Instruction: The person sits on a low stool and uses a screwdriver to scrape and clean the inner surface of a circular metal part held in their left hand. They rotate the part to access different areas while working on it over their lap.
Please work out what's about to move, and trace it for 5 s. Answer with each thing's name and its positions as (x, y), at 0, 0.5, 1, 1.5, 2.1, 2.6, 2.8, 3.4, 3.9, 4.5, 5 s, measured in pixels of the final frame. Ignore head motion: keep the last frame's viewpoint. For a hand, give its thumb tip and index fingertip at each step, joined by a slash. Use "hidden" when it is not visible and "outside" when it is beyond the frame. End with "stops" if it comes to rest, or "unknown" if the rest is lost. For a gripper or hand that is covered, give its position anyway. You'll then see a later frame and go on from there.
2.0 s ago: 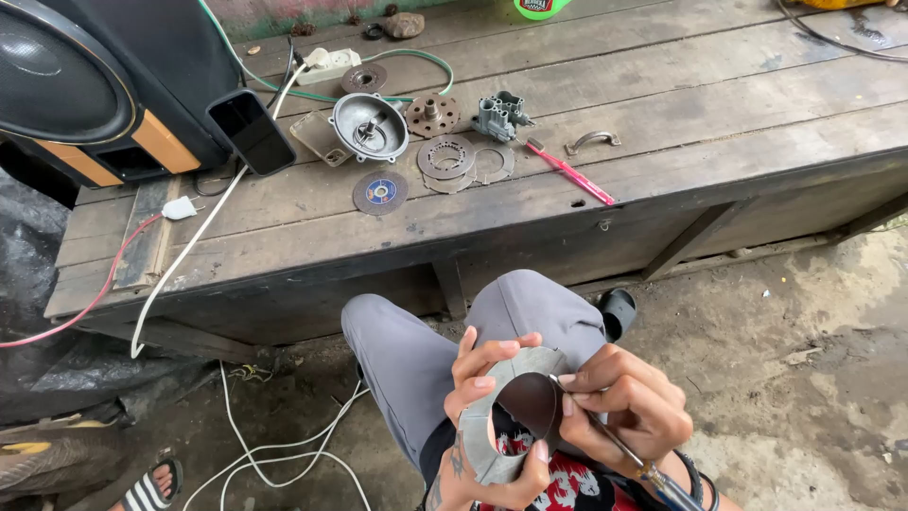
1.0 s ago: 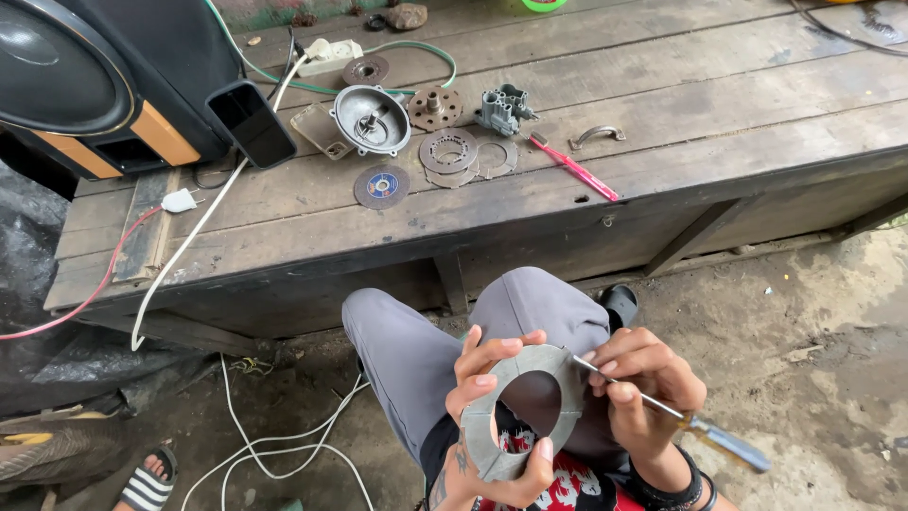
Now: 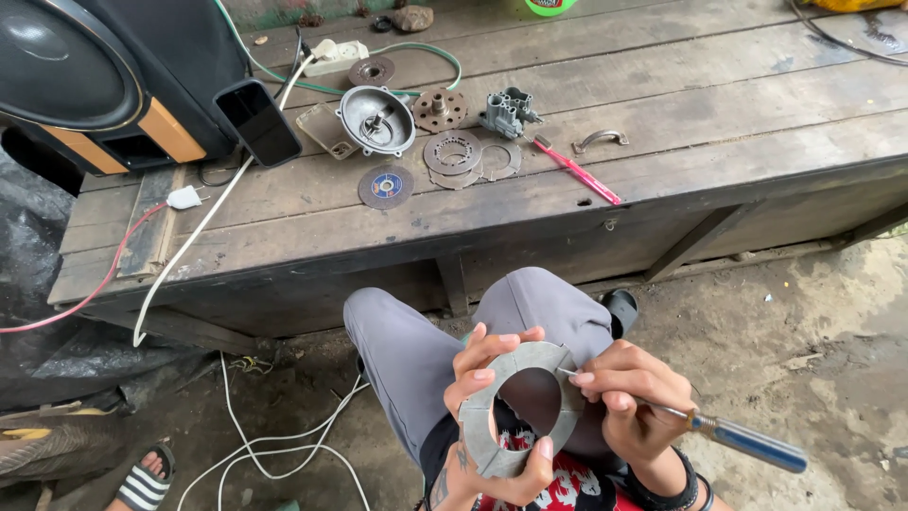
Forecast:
grey ring-shaped clutch plate: (521, 409) (522, 410) (486, 410) (468, 422) (481, 423) (519, 417) (521, 416) (526, 413) (519, 412) stops
blue-handled screwdriver: (687, 417) (695, 411) (690, 408) (640, 385) (677, 397) (674, 420) (667, 428) (689, 423) (655, 441) (665, 436) (667, 434)
left hand: (539, 442)/(494, 378) (543, 440)/(496, 382) (512, 440)/(447, 383) (494, 443)/(441, 391) (537, 480)/(451, 401) (559, 483)/(506, 394) (568, 474)/(519, 382) (566, 473)/(521, 376) (554, 480)/(510, 383) (546, 483)/(512, 376) (546, 477)/(510, 371)
right hand: (622, 395)/(583, 382) (621, 382)/(589, 371) (617, 382)/(601, 365) (591, 373)/(577, 352) (593, 376)/(573, 359) (589, 383)/(605, 388) (585, 396)/(606, 397) (601, 380)/(626, 395) (582, 379)/(606, 407) (585, 362)/(614, 400) (588, 354)/(612, 396)

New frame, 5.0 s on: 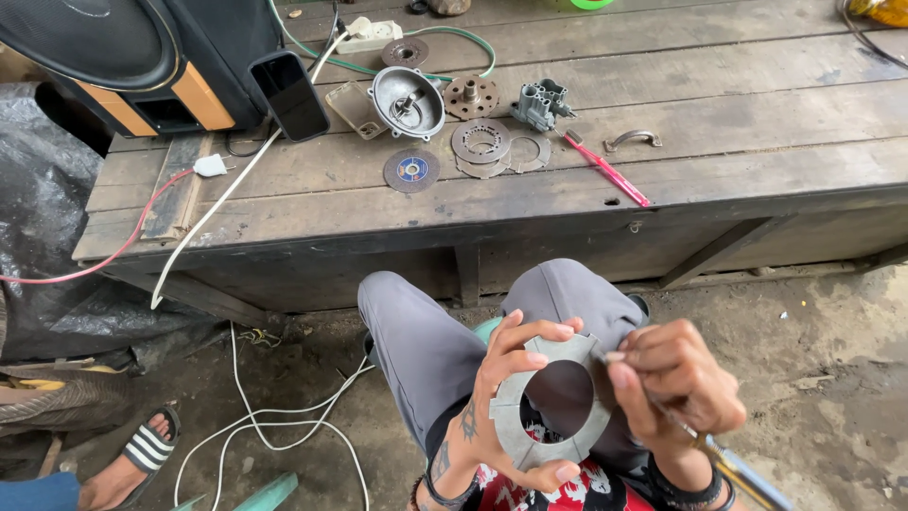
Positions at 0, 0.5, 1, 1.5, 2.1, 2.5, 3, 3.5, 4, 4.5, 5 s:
grey ring-shaped clutch plate: (550, 402) (555, 391) (574, 387) (575, 384) (579, 392) (574, 377) (565, 368) stops
blue-handled screwdriver: (699, 440) (686, 425) (685, 444) (687, 444) (687, 451) (669, 438) (667, 431) (656, 418) (656, 430) stops
left hand: (574, 472)/(545, 363) (549, 421)/(515, 321) (561, 403)/(560, 338) (564, 390)/(570, 337) (570, 394)/(578, 343) (560, 379)/(562, 330) (553, 368)/(553, 321) (552, 372)/(552, 320) stops
right hand: (622, 353)/(642, 397) (625, 356)/(644, 377) (597, 368)/(628, 382) (605, 355)/(640, 395) (613, 353)/(639, 396) (596, 346)/(620, 385) (587, 338)/(611, 376) stops

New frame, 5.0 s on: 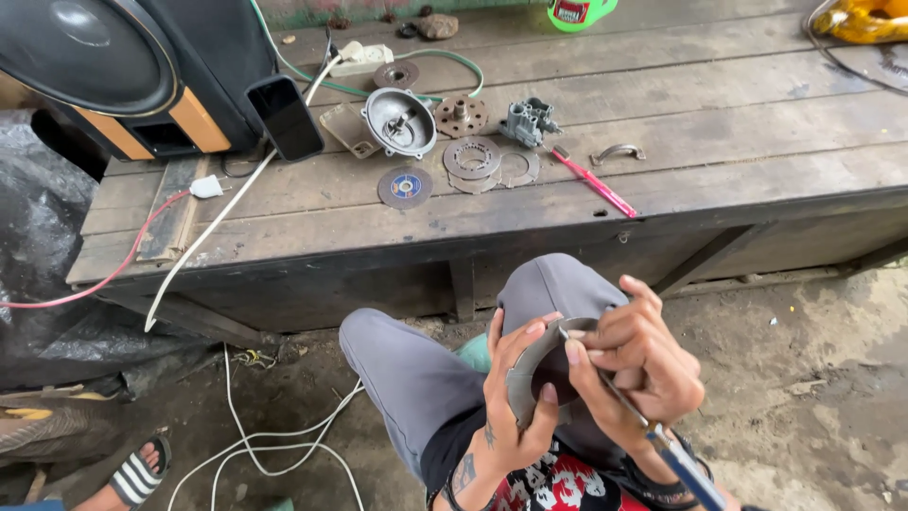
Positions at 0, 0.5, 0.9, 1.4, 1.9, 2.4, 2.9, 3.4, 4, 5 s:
grey ring-shaped clutch plate: (560, 375) (558, 375) (560, 377) (561, 376) (560, 377) (561, 378) (561, 378) (562, 379) (558, 376) (492, 356)
blue-handled screwdriver: (648, 427) (652, 430) (652, 427) (650, 437) (654, 435) (649, 422) (648, 433) (651, 437) (689, 443) (657, 309)
left hand: (550, 382)/(543, 332) (547, 382)/(541, 332) (548, 382)/(542, 332) (548, 381)/(541, 333) (547, 381)/(542, 333) (550, 383)/(544, 333) (547, 382)/(542, 333) (545, 382)/(541, 334) (537, 379)/(540, 332) (452, 349)/(475, 301)
right hand: (573, 339)/(600, 377) (575, 343)/(603, 383) (577, 340)/(608, 377) (576, 348)/(601, 385) (576, 350)/(606, 386) (574, 337)/(604, 374) (575, 349)/(602, 386) (574, 352)/(604, 389) (614, 383)/(635, 392) (660, 285)/(669, 249)

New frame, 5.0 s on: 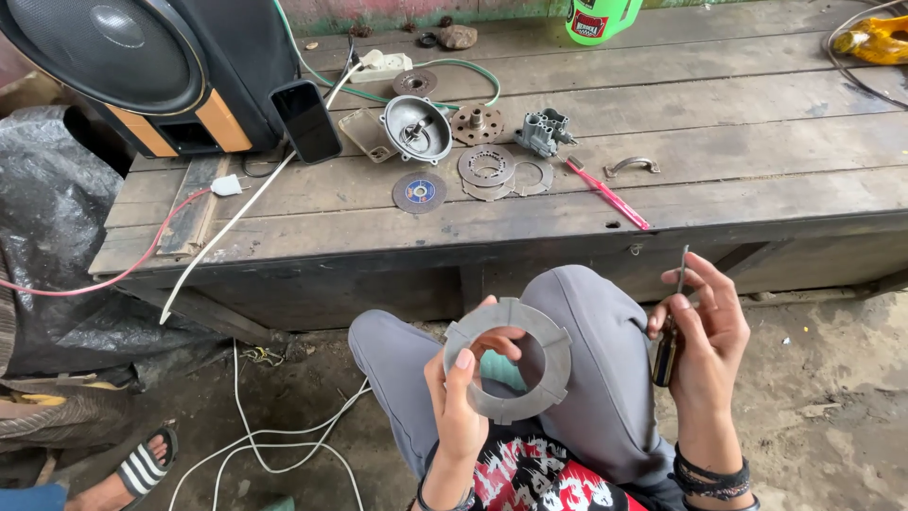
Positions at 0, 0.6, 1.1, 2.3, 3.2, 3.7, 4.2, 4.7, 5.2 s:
grey ring-shaped clutch plate: (506, 359) (555, 395) (572, 381) (578, 383) stops
blue-handled screwdriver: (672, 319) (689, 348) (729, 416) (693, 439) (692, 442) (695, 436) (697, 427) (699, 437) (702, 429)
left hand: (467, 350)/(490, 304) (520, 368)/(530, 350) (529, 373)/(542, 323) (547, 379)/(564, 348) stops
right hand: (676, 296)/(687, 260) (696, 337)/(691, 300) (676, 398)/(619, 376) (637, 393)/(593, 367) (635, 395)/(591, 371) (638, 389)/(595, 360) (637, 380)/(590, 356) (640, 389)/(591, 369) (643, 382)/(596, 358)

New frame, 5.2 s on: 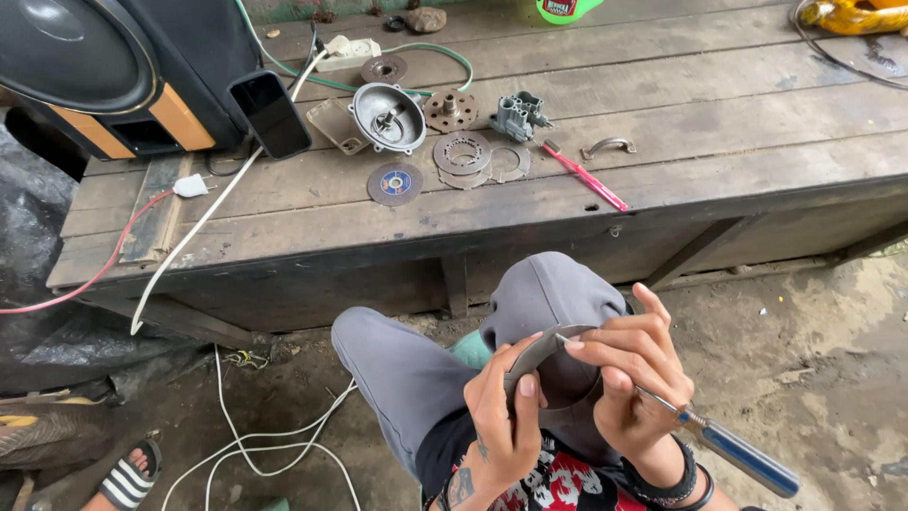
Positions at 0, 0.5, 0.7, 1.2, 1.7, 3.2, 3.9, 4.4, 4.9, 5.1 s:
blue-handled screwdriver: (678, 414) (690, 410) (684, 412) (684, 416) (676, 416) (679, 411) (701, 423) (686, 424) (685, 425) (693, 422)
left hand: (525, 374)/(541, 339) (524, 378)/(542, 343) (524, 376)/(542, 341) (530, 378)/(542, 340) (545, 386)/(547, 336) (544, 382)/(547, 338) (529, 384)/(532, 385) (538, 382)/(543, 355) (536, 378)/(544, 344) (537, 376)/(546, 344)
right hand: (619, 371)/(572, 347) (636, 384)/(584, 372) (630, 382)/(581, 358) (628, 383)/(579, 363) (628, 383)/(579, 356) (631, 379)/(580, 358) (655, 384)/(600, 360) (625, 393)/(574, 369) (625, 394)/(575, 372) (631, 394)/(580, 375)

